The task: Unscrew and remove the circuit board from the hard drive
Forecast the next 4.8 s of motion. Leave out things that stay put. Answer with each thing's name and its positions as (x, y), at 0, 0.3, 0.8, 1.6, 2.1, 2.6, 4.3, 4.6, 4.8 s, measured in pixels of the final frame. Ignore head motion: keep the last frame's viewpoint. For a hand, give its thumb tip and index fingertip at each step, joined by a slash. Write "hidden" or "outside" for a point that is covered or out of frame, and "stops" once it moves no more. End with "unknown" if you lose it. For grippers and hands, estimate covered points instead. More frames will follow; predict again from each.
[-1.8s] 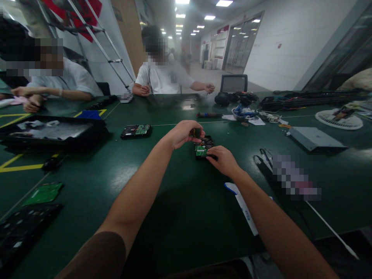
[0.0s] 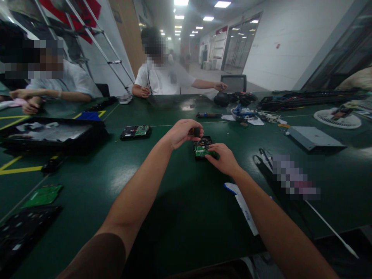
black and yellow screwdriver: (195, 132) (196, 131) (196, 131) (195, 130) (195, 130) (196, 126) hidden hidden (226, 139)
black hard drive with green circuit board: (203, 148) (204, 148) (204, 148) (202, 148) (202, 148) (204, 148) (205, 149) (202, 152) (200, 155)
left hand: (200, 125)/(202, 127) (200, 123)/(202, 126) (200, 124)/(202, 126) (199, 123)/(201, 125) (198, 123)/(201, 125) (198, 116)/(200, 120) (194, 139)/(191, 136) (196, 154)/(188, 144) (200, 162)/(188, 147)
right hand: (210, 153)/(209, 150) (233, 147)/(229, 144) (221, 149)/(220, 148) (204, 152)/(203, 152) (204, 152)/(203, 152) (216, 143)/(214, 142) unknown

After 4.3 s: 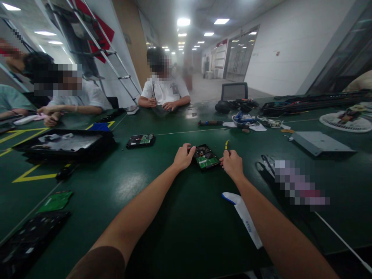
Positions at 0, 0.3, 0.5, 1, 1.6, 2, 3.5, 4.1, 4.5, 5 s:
black and yellow screwdriver: hidden hidden (226, 146) (226, 142) (220, 145) (220, 146) (219, 147) (220, 147) (216, 148) (216, 146)
black hard drive with green circuit board: (205, 157) (202, 160) (201, 162) stops
left hand: (195, 146)/(192, 144) (196, 161)/(189, 152) (200, 170)/(189, 154) (203, 174)/(204, 163) stops

